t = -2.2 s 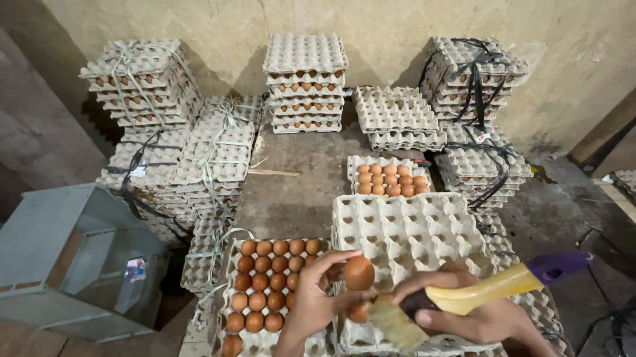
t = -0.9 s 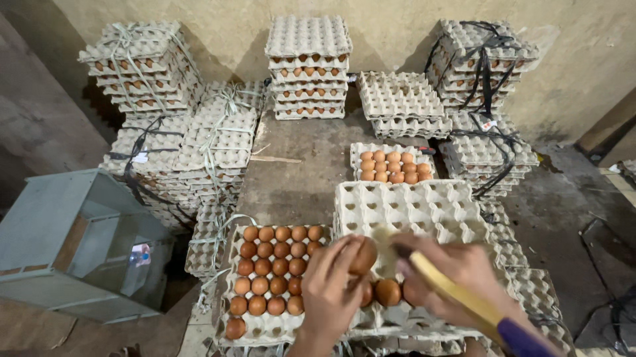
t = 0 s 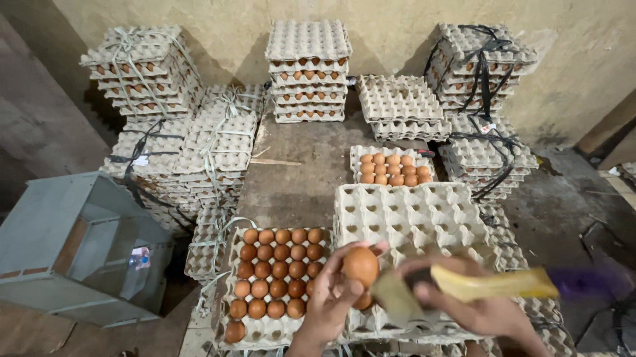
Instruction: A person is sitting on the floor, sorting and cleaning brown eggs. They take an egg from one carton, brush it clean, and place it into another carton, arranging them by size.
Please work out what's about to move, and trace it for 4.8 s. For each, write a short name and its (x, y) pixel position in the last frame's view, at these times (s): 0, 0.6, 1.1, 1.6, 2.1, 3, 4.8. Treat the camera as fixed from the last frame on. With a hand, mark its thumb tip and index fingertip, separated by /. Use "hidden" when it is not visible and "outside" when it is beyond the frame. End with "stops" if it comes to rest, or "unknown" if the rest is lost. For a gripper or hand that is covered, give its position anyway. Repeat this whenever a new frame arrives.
paintbrush with yellow and purple handle: (482, 287) (465, 298) (503, 282) (488, 285) (467, 328) (463, 307) (494, 271)
brown egg: (361, 267) (366, 271) (366, 271) (358, 270) (363, 268) (427, 285) (439, 287)
brown egg: (235, 332) (235, 332) (235, 332) (235, 332) (235, 332) (235, 332) (314, 268)
left hand: (360, 291)/(368, 251) (380, 280)/(365, 258) (384, 295)/(361, 254) (350, 295)/(365, 258) (373, 280)/(354, 260) (430, 297)/(415, 266) (313, 281)/(317, 260)
right hand: (417, 299)/(395, 280) (412, 288)/(400, 268) (430, 278)/(413, 255) (418, 286)/(402, 268) (401, 318)/(381, 297) (421, 302)/(425, 271) (496, 288)/(480, 262)

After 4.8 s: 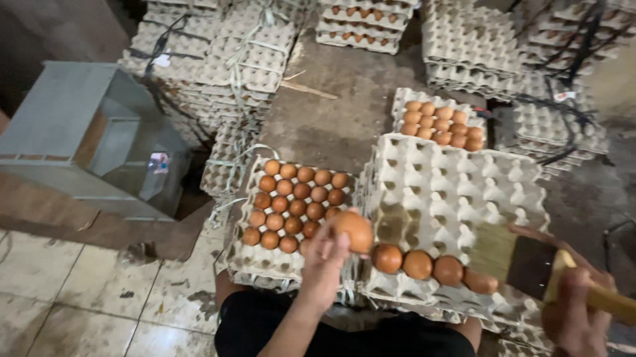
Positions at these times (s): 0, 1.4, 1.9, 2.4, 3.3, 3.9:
paintbrush with yellow and purple handle: (564, 279) (530, 319) (537, 349) (560, 351) (555, 342) (558, 355)
brown egg: (352, 232) (417, 267) (429, 276) (428, 290) (421, 290) (422, 286)
left hand: (346, 243)/(351, 219) (422, 285)/(410, 240) (424, 280)/(420, 257) (438, 323)/(424, 270) (424, 321)/(428, 265) (411, 308)/(424, 264)
right hand: (561, 298)/(549, 264) (482, 303)/(459, 282) (475, 328)/(452, 306) (498, 331)/(473, 308) (501, 336)/(464, 313) (495, 347)/(461, 324)

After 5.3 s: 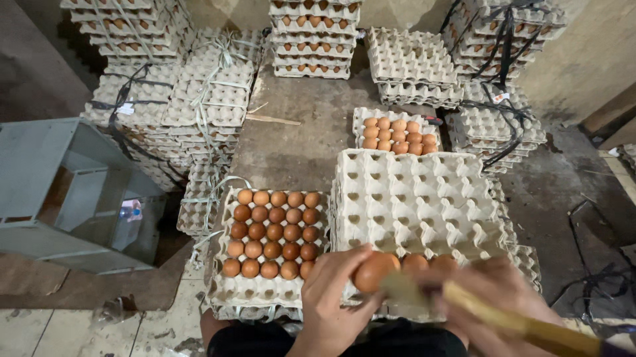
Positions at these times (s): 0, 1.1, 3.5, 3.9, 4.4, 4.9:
paintbrush with yellow and purple handle: (482, 310) (479, 313) (491, 303) (443, 331) (432, 290) (501, 301)
brown egg: (374, 272) (363, 262) (367, 256) (369, 252) (380, 269) (473, 265)
left hand: (391, 285)/(367, 252) (349, 273)/(372, 253) (382, 272)/(354, 237) (373, 273)/(349, 241) (394, 281)/(361, 261) (342, 274)/(325, 254)
right hand: (442, 312)/(415, 299) (430, 313)/(411, 293) (438, 295)/(417, 280) (411, 341)/(379, 322) (393, 303)/(396, 257) (464, 288)/(477, 268)

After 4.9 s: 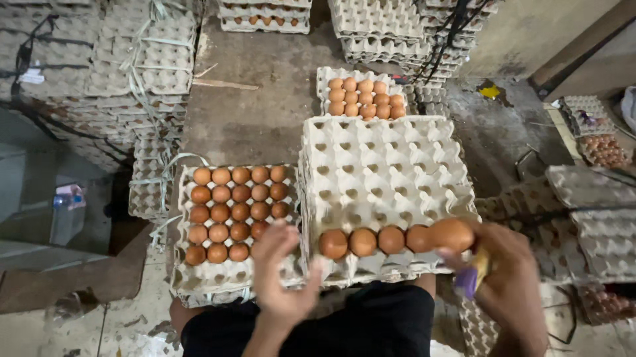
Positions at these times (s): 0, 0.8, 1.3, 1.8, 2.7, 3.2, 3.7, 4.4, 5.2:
paintbrush with yellow and purple handle: (477, 270) hidden hidden (348, 323) (394, 318) (405, 305) (398, 302) (374, 345) (394, 340)
brown egg: (195, 255) (195, 255) (188, 257) (217, 283) (296, 302) (299, 300) (300, 290) (311, 288) (318, 303)
left hand: (317, 261)/(296, 242) (204, 270)/(179, 262) (199, 260)/(184, 259) (199, 289)/(220, 264) (285, 304)/(312, 296) (286, 304)/(312, 290) (299, 304)/(310, 268) (324, 309)/(308, 278) (329, 333)/(326, 284)

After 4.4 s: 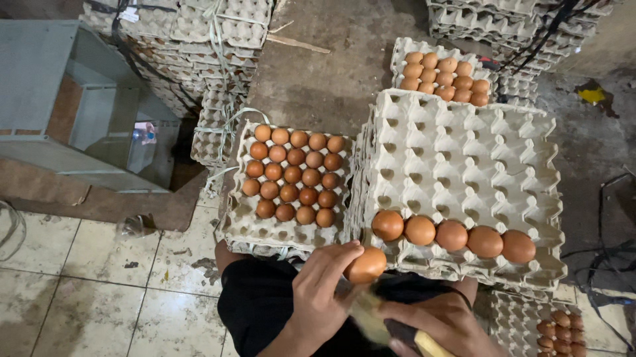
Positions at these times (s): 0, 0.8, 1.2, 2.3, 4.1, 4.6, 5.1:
paintbrush with yellow and purple handle: (417, 337) (448, 340) (458, 342) (455, 319) (553, 265) (548, 266) (554, 275)
brown egg: (366, 265) (372, 281) (379, 282) (395, 290) (543, 244) (545, 243) (550, 243)
left hand: (374, 288)/(362, 254) (376, 312)/(379, 264) (371, 306)/(382, 263) (400, 298)/(404, 276) unknown
right hand: (394, 345)/(380, 315) (419, 349)/(398, 337) (425, 348)/(389, 322) (432, 313)/(423, 277) (532, 256)/(560, 231) (538, 271)/(559, 238) (541, 263)/(556, 242)

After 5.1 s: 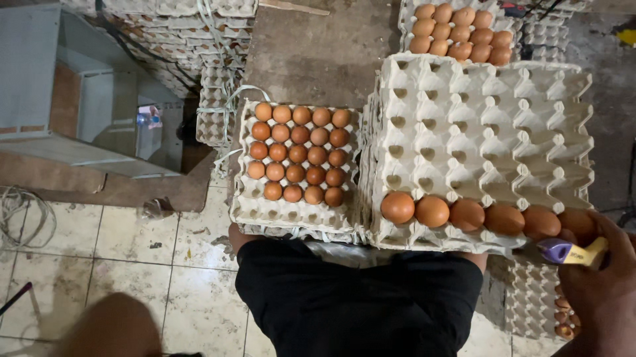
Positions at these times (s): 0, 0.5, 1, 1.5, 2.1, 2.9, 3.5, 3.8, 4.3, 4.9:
paintbrush with yellow and purple handle: (578, 254) (536, 269) (494, 284) (454, 299) (435, 293) (410, 310) (436, 319) (444, 310) (425, 304) (430, 275)
brown egg: (272, 191) (272, 191) (266, 191) (301, 233) (326, 271) (335, 266) (341, 270) (340, 278) (333, 277) (335, 278)
right hand: (565, 242)/(583, 219) (619, 245)/(621, 223) (587, 279)/(582, 281) (422, 306)/(427, 273) (378, 302)/(378, 268) (382, 298)/(376, 272) (392, 315)/(380, 297) (407, 302)/(406, 280) (395, 298)/(387, 278) (400, 290)/(393, 268)

